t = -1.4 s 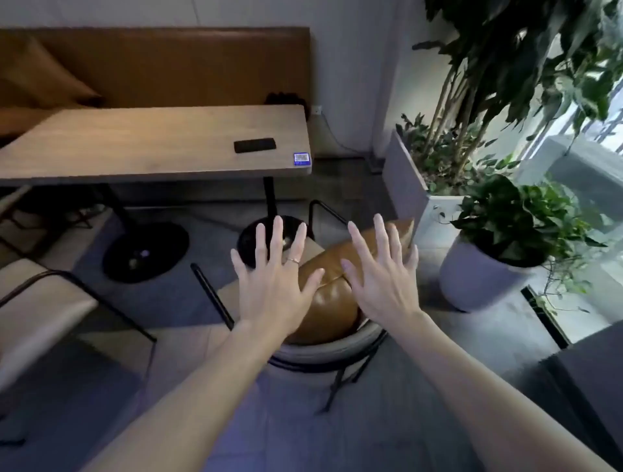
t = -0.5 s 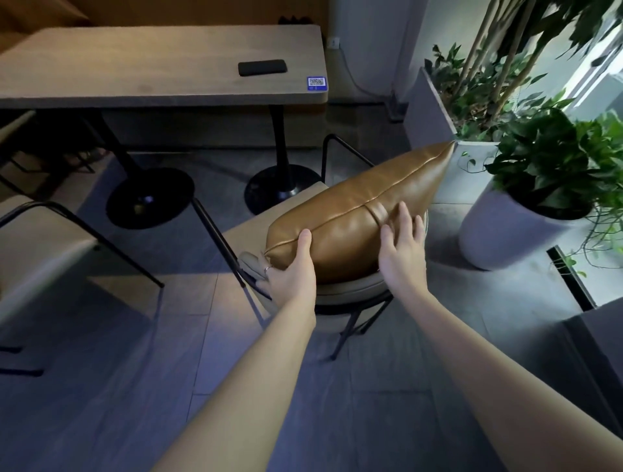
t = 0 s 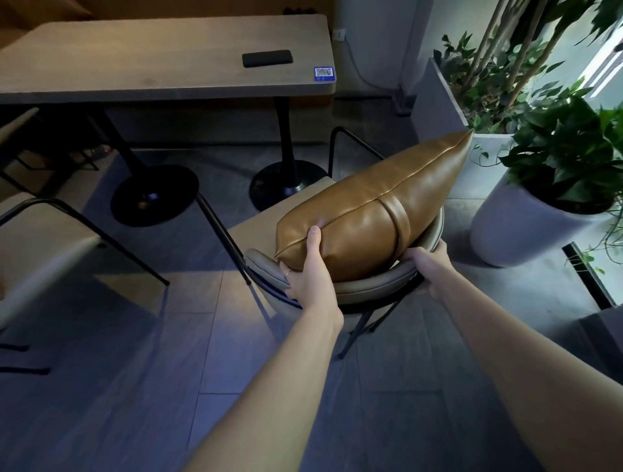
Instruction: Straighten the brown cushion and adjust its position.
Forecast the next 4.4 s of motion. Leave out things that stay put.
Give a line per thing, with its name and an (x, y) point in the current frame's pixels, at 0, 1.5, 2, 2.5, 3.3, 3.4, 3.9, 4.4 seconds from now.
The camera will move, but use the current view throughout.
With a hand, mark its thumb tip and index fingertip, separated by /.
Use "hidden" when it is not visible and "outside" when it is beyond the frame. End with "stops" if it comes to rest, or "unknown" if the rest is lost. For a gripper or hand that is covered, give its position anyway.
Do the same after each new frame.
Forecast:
brown leather cushion: (370, 211) (273, 228) (259, 209) (260, 203) (252, 182) (253, 183) (248, 172) (239, 152)
beige chair with black frame: (341, 287) (252, 298) (240, 274) (240, 266) (238, 245) (241, 244) (237, 231) (227, 208)
left hand: (315, 219)/(286, 250) (204, 224)/(202, 249) (194, 200)/(186, 224) (199, 194)/(193, 216) (202, 183)/(195, 223) (205, 180)/(199, 219) (194, 162)/(197, 197) (191, 143)/(195, 174)
right hand: (400, 259)/(424, 242) (313, 279)/(360, 270) (288, 255)/(337, 252) (285, 248)/(336, 245) (280, 234)/(336, 243) (278, 234)/(326, 244) (273, 221)/(319, 232) (262, 199)/(308, 214)

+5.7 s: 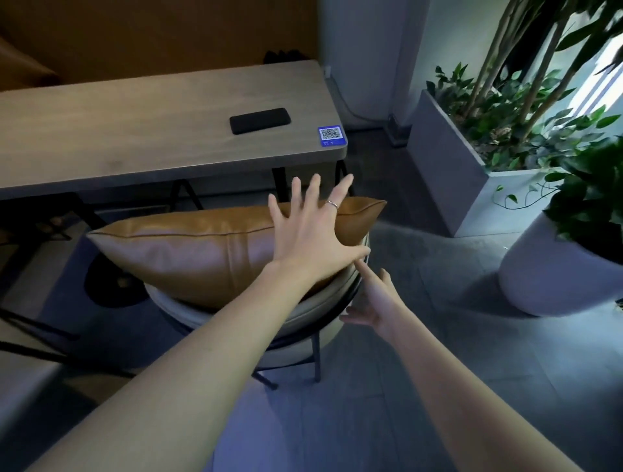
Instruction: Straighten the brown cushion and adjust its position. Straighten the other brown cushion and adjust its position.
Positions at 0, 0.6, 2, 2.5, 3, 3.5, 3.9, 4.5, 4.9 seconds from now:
brown leather cushion: (232, 251) (226, 250) (216, 251) (215, 251) (219, 252) (264, 240) stops
beige chair with black frame: (248, 321) (236, 325) (232, 322) (229, 322) (249, 319) (293, 277) stops
left hand: (372, 242)/(347, 168) (363, 239)/(365, 191) (356, 236)/(357, 188) (357, 235)/(359, 187) (343, 253)/(338, 201) (122, 249)/(112, 179) unknown
right hand: (347, 257)/(379, 269) (348, 249)/(351, 262) (335, 270)/(354, 260) (332, 268)/(358, 254) (324, 273)/(343, 268) (182, 257)/(241, 210) unknown

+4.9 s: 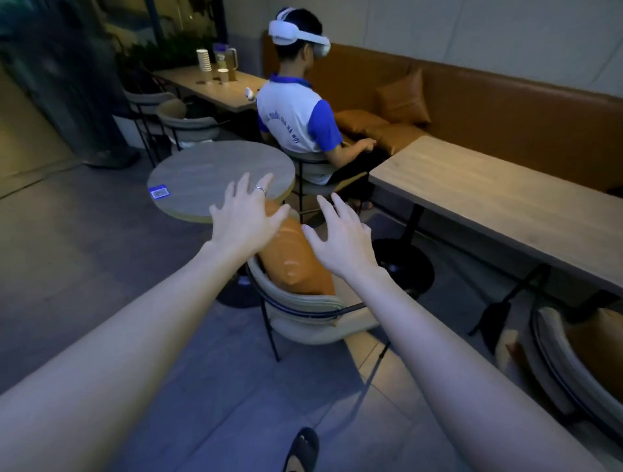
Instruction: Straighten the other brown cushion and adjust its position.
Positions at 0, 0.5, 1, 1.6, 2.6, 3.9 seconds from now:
brown leather cushion: (290, 255) (287, 264) (287, 281) (296, 274) (309, 273) (369, 259)
beige chair with black frame: (307, 307) (307, 307) (307, 307) (307, 307) (300, 323) (354, 303)
left hand: (288, 202)/(267, 171) (278, 209)/(258, 205) (285, 219)/(257, 223) (279, 219)/(260, 227) (278, 219)/(266, 225) (327, 205)/(311, 216)
right hand: (304, 223)/(320, 195) (273, 241)/(290, 223) (269, 246)/(287, 226) (268, 244)/(295, 239) (279, 284)/(309, 304) (355, 262)/(378, 267)

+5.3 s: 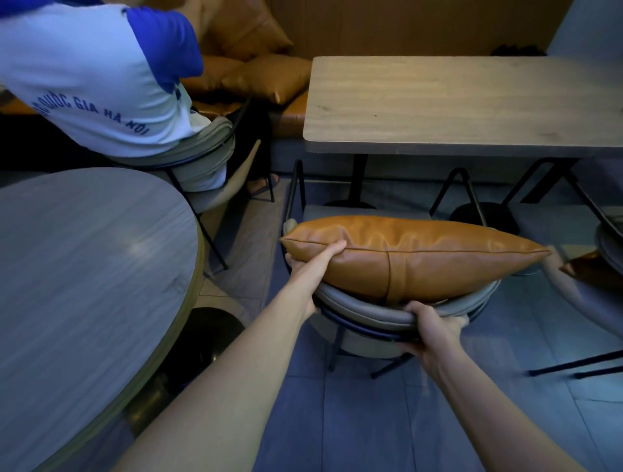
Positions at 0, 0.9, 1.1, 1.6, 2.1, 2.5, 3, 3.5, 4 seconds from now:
brown leather cushion: (407, 258) (427, 247) (425, 249) (427, 249) (428, 250) (429, 252) (423, 256) (415, 252) (413, 253)
beige chair with black frame: (385, 311) (399, 301) (396, 304) (395, 304) stops
left hand: (355, 234)/(306, 250) (373, 228)/(318, 248) (369, 234)/(315, 252) (370, 233)/(309, 252) (371, 232)/(312, 252) (367, 238)/(306, 254) (363, 245)/(288, 217) (395, 288)/(397, 228) (379, 288)/(392, 236)
right hand: (402, 305)/(449, 310) (427, 297)/(449, 300) (424, 299)/(447, 302) (426, 304)/(448, 306) (424, 303)/(449, 307) (424, 297)/(478, 302) (429, 305)/(502, 265) (407, 291)/(420, 233) (403, 290)/(418, 236)

